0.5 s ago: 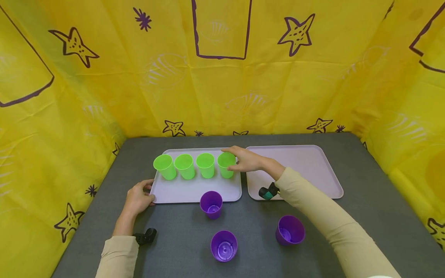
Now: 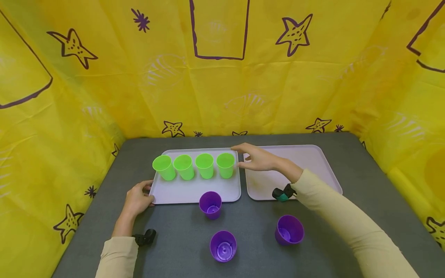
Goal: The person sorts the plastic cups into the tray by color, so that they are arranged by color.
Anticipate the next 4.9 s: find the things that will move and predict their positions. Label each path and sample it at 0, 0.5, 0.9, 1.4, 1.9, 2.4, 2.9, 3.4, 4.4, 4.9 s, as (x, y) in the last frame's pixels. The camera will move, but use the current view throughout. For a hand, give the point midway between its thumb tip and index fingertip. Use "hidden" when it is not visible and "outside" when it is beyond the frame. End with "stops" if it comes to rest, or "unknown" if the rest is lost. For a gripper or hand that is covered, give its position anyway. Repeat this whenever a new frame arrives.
left hand: (148, 192) (148, 192) (148, 192) (148, 191) (147, 192) (147, 192) (147, 191) (147, 191) (150, 187) (175, 190)
right hand: (232, 157) (252, 154) (277, 155) (312, 155) (333, 164) (337, 173) (335, 180) stops

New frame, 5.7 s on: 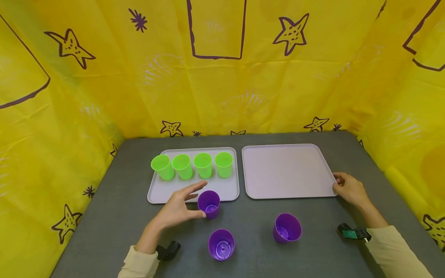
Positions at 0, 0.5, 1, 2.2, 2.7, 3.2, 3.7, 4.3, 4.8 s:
purple plastic cup: (209, 204) (209, 203) (210, 204) (232, 170) (251, 160) (260, 159) (262, 163) stops
left hand: (203, 200) (208, 202) (209, 204) (233, 172) (252, 160) (262, 157) stops

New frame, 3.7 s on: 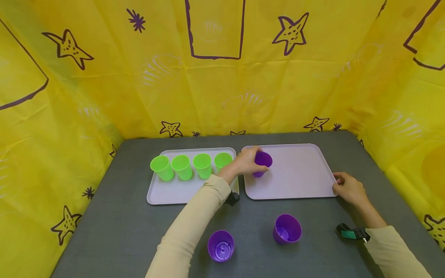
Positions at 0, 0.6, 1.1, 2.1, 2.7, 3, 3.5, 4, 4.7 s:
left hand: (264, 161) (263, 160) (264, 158) (262, 166) (244, 190) (236, 210) (217, 240) (214, 249) (219, 252)

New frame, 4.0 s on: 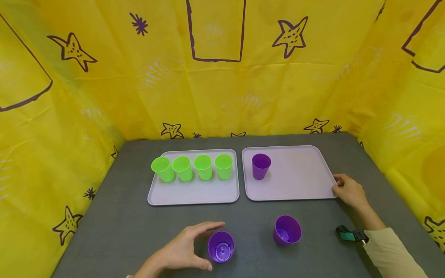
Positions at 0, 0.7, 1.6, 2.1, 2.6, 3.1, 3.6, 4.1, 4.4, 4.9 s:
purple plastic cup: (221, 247) (221, 247) (222, 237) (231, 226) (245, 209) (265, 196) (279, 182) (290, 168) (293, 163) (293, 161)
left hand: (214, 249) (219, 252) (221, 241) (231, 228) (246, 211) (266, 198) (280, 182) (292, 168) (295, 163) (295, 159)

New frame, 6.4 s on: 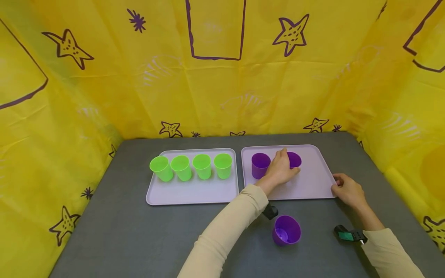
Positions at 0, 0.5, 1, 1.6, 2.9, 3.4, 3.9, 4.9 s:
purple plastic cup: (286, 230) (286, 230) (286, 230) (286, 230) (286, 230) (288, 231) (289, 230) (309, 197)
left hand: (291, 158) (295, 152) (308, 156) (307, 181) (289, 234) (288, 236) (289, 236) (312, 202)

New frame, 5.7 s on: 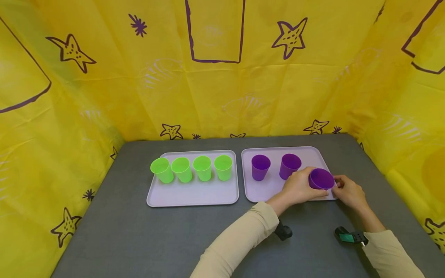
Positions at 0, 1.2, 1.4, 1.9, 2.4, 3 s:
purple plastic cup: (321, 180) (321, 170) (322, 168) (321, 165) stops
left hand: (323, 183) (322, 171) (321, 169) (321, 165) (320, 166) (317, 178)

